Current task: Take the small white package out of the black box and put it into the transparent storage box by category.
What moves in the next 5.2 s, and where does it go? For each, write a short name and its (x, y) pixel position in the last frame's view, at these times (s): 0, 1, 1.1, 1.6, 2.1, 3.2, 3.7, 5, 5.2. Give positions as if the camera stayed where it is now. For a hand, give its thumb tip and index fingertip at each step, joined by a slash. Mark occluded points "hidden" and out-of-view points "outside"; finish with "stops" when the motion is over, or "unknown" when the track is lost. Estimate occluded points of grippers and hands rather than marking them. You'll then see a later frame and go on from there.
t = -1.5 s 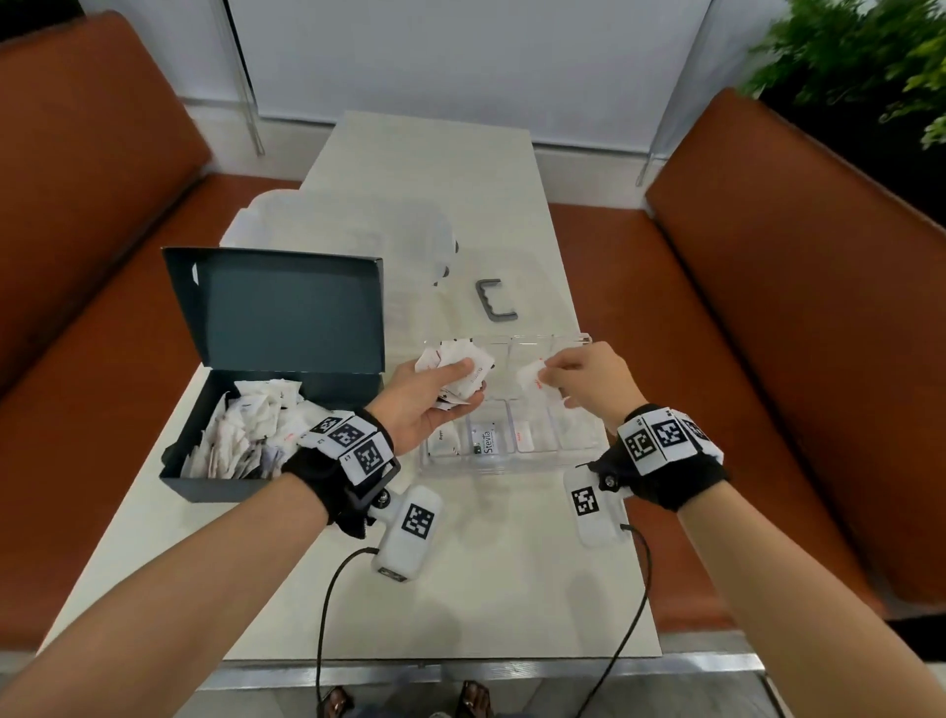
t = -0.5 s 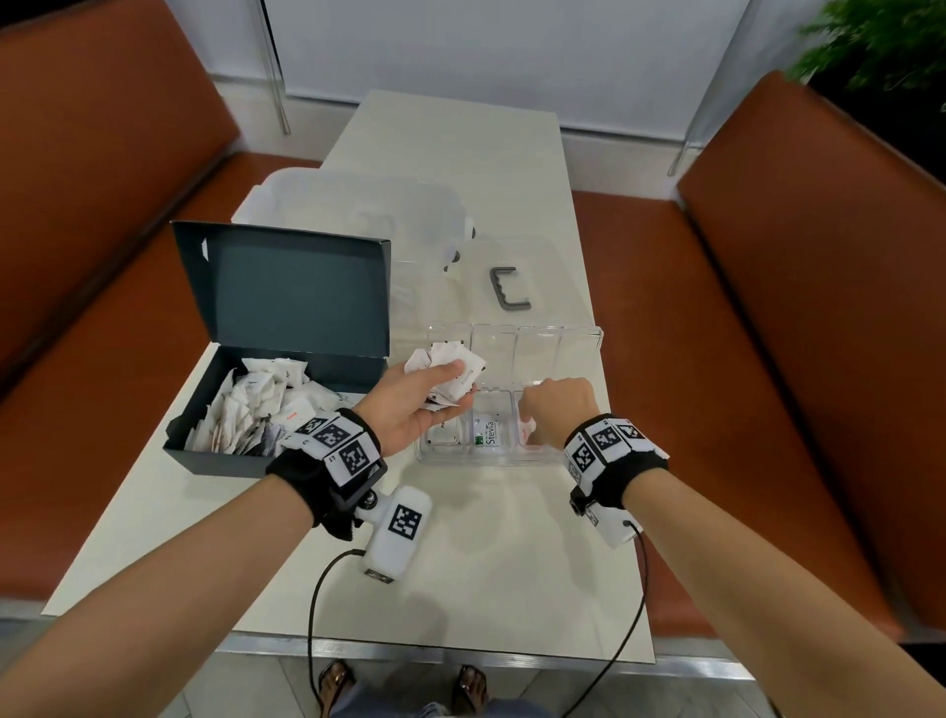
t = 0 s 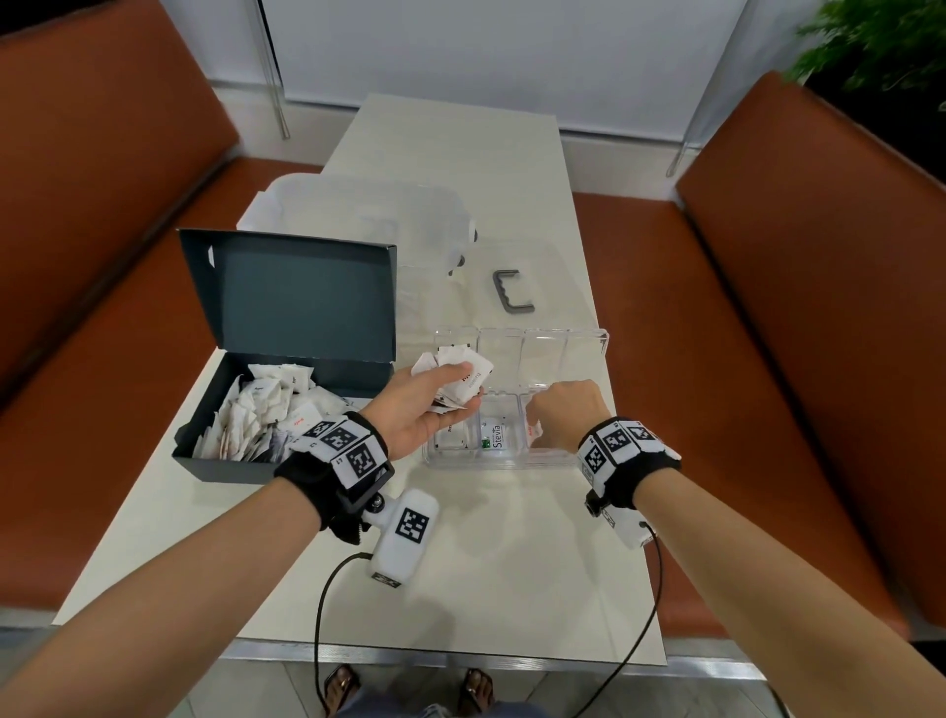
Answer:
bunch of small white packets: (455, 373) (434, 368) (416, 368) (376, 373) (380, 376) (389, 376) (427, 374) (371, 379) (376, 378)
white packet with black print: hidden (486, 352) (487, 369) (448, 430) (444, 435) (447, 422) hidden hidden hidden
white packet with black print: hidden hidden hidden hidden hidden hidden (452, 363) (451, 424) (450, 424)
left hand: (470, 369)/(466, 366) (447, 363)/(452, 361) (427, 365)/(431, 362) (385, 371)/(391, 365) (387, 373)/(394, 370) (389, 364)/(399, 367) (443, 368)/(448, 369) (391, 385)/(390, 373) (396, 383)/(395, 373)
right hand: (528, 434)/(531, 416) (505, 350)/(503, 345) (507, 360)/(500, 357) (454, 405)/(453, 403) (447, 437)/(446, 427) (449, 369)/(445, 374) (447, 361)/(457, 355) (451, 403)/(454, 397) (449, 428)/(447, 415)

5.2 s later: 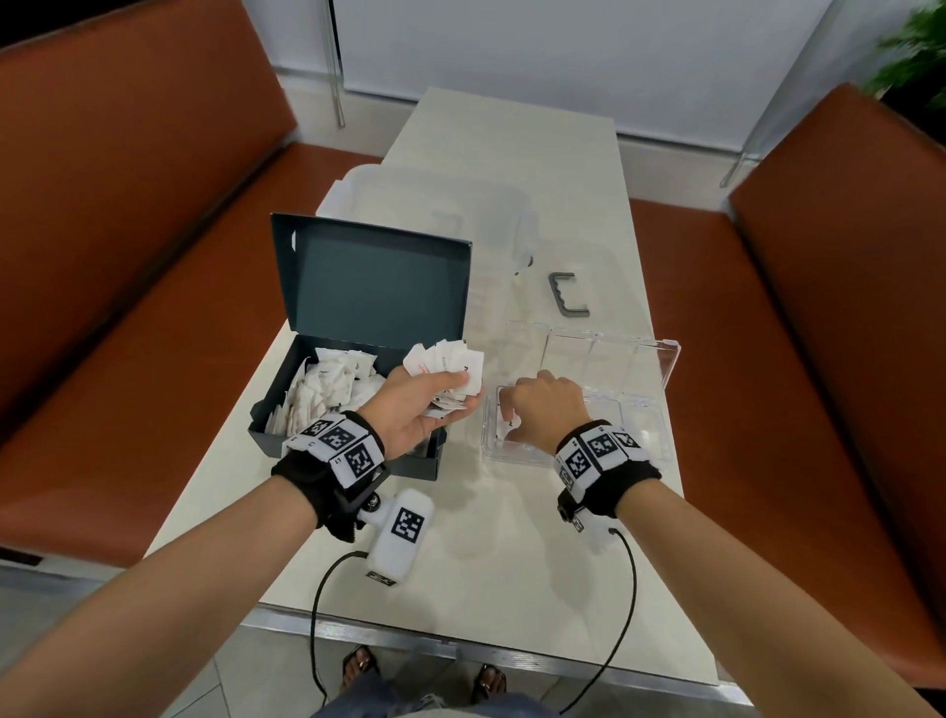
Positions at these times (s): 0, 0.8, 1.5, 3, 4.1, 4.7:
bunch of small white packets: (446, 372) (477, 365) (458, 372) (448, 373) (473, 359) (454, 364)
white packet with black print: hidden (512, 364) (514, 417) (511, 420) (513, 426) hidden
white packet with black print: hidden hidden hidden hidden (522, 385) (512, 418)
left hand: (466, 378)/(465, 368) (499, 372)/(497, 365) (481, 381)/(486, 375) (470, 379)/(475, 376) (500, 373)/(495, 359) (480, 378)/(480, 372)
right hand: (507, 427)/(506, 413) (508, 375)/(522, 377) (517, 409)/(517, 396) (504, 429)/(504, 407) (545, 373)/(537, 387) (522, 407)/(522, 404)

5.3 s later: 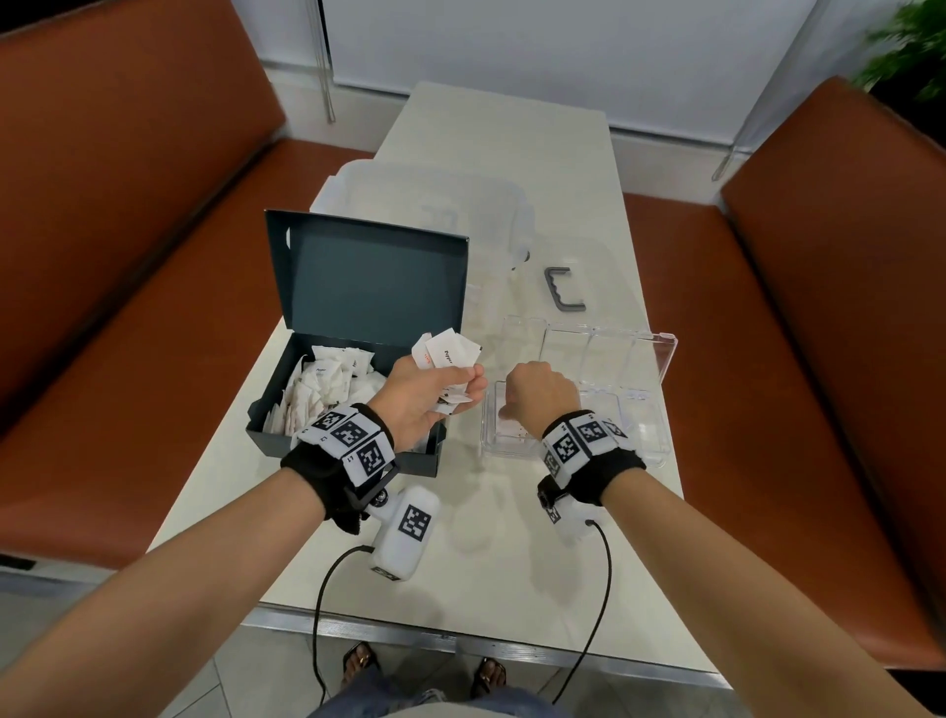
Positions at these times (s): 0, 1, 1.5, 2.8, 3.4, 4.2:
bunch of small white packets: (448, 360) (461, 361) (461, 371) (457, 374) (460, 379) (460, 372)
white packet with black print: hidden (475, 348) (485, 355) (499, 361) (488, 365) (505, 353)
left hand: (473, 376)/(473, 368) (487, 364)/(491, 359) (503, 379)/(496, 362) (482, 361)/(485, 356) (478, 348)/(491, 360) (487, 355)/(488, 358)
right hand: (502, 410)/(514, 397) (502, 344)/(506, 333) (502, 347)/(501, 343) (518, 359)/(520, 342) (505, 349)/(507, 348) (517, 360)/(524, 360)

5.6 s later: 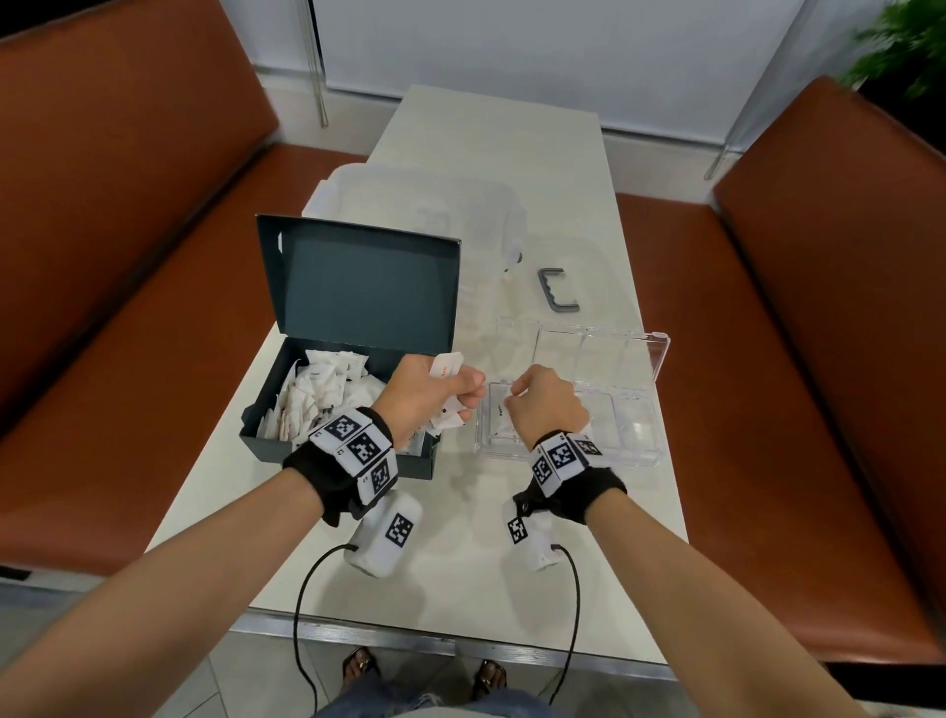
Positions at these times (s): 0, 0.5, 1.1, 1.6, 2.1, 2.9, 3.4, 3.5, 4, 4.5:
bunch of small white packets: (446, 389) (442, 391) (446, 388) (473, 369) (479, 374) (476, 376) (475, 370) (474, 370) (476, 368) (468, 364)
white packet with black print: hidden hidden hidden (482, 378) (519, 376) (516, 392) (511, 387) (514, 386) (514, 374) (514, 364)
left hand: (481, 377)/(480, 384) (475, 379)/(476, 385) (449, 329)/(478, 370) (479, 331)/(504, 334) (492, 363)/(509, 355) (506, 371)/(507, 376) (503, 365)/(505, 379) (501, 364)/(503, 380) (503, 375)/(500, 383) (500, 368)/(496, 370)
right hand: (517, 397)/(516, 388) (498, 411)/(504, 401) (501, 409)/(515, 390) (489, 384)/(483, 378) (532, 387)/(532, 352) (507, 389)/(512, 368) (510, 374)/(509, 367) (513, 370)/(515, 370) (520, 357)/(523, 362) (529, 364)/(530, 359)

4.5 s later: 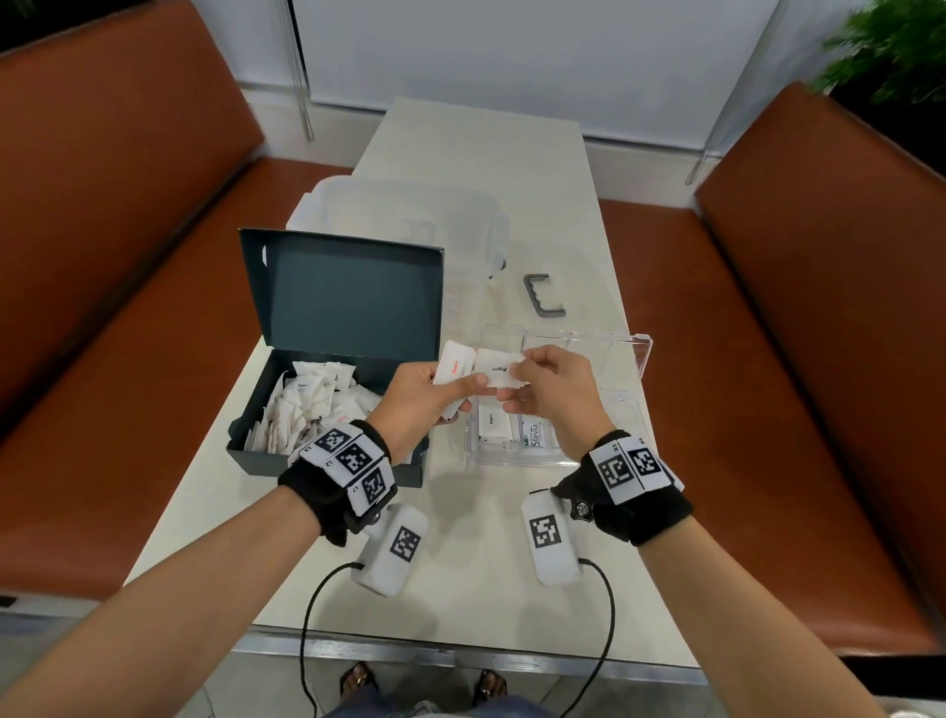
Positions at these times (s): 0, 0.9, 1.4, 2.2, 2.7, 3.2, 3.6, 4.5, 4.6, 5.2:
bunch of small white packets: (454, 370) (450, 364) (423, 370) (419, 376) (444, 382) (491, 392) (544, 376) hidden hidden hidden
white packet with black print: (498, 369) (493, 380) (493, 422) (491, 428) (495, 426) hidden hidden hidden hidden hidden
white packet with orange print: (455, 361) (452, 354) (420, 357) (415, 362) (441, 369) (509, 386) (578, 367) (577, 426) stops
white Stevia packet: hidden hidden (430, 396) (427, 399) (445, 396) (482, 395) (541, 373) (517, 389) (520, 384) (528, 375)
left hand: (485, 373)/(482, 375) (481, 365)/(473, 376) (451, 361)/(453, 374) (447, 368)/(452, 376) (436, 341)/(474, 370) (499, 363)/(524, 379) (562, 373)/(569, 372) (525, 364)/(536, 379) (520, 350)/(543, 374) (529, 374)/(527, 363)
right hand: (514, 369)/(514, 363) (500, 376)/(507, 354) (508, 394)/(499, 400) (492, 431)/(489, 419) (499, 372)/(502, 370) (512, 358)/(512, 361) (580, 366)/(585, 355) (568, 422)/(572, 407) (567, 436)/(568, 419) (575, 359)/(569, 358)

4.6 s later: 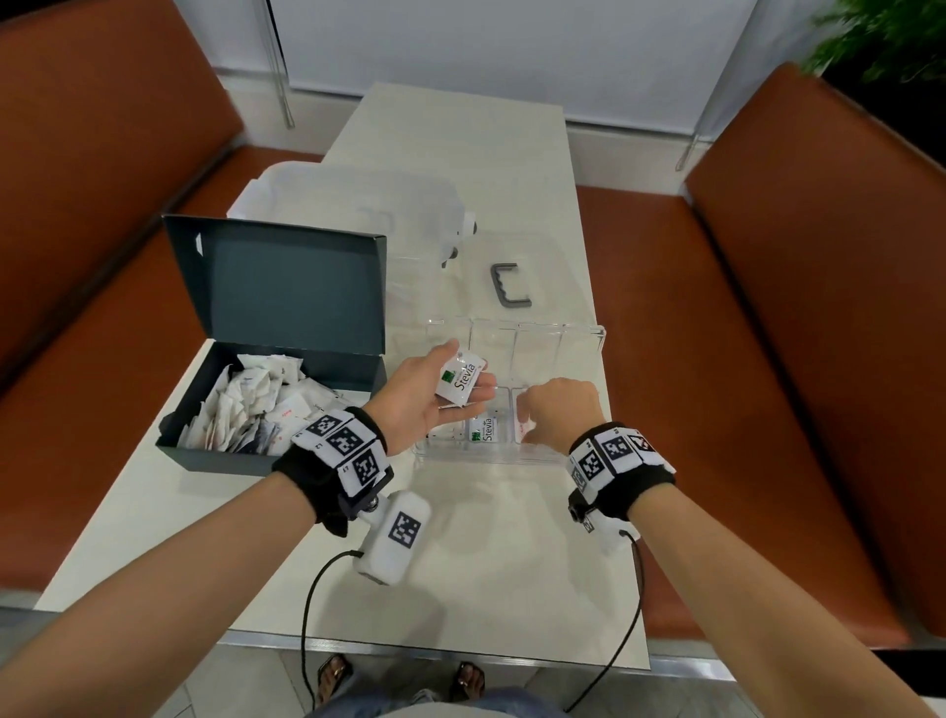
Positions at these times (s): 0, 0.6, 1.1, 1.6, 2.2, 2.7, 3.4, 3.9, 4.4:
white Stevia packet: (460, 378) (470, 367) (482, 375) (492, 353) (483, 419) (485, 427) hidden hidden hidden
left hand: (458, 342)/(484, 366) (468, 367)/(470, 355) (482, 362)/(472, 342) (480, 364)/(470, 365) (438, 382)/(446, 382) (423, 384)/(431, 384) (265, 422)/(279, 402) (300, 444)/(310, 399) (292, 436)/(295, 407)
right hand: (520, 430)/(522, 413) (518, 351)/(514, 350) (481, 363)/(485, 362) (504, 353)/(514, 343) (491, 412)/(492, 405) (499, 419)/(489, 412) (308, 413)/(303, 404) (314, 440)/(324, 405) (313, 409)/(316, 381)

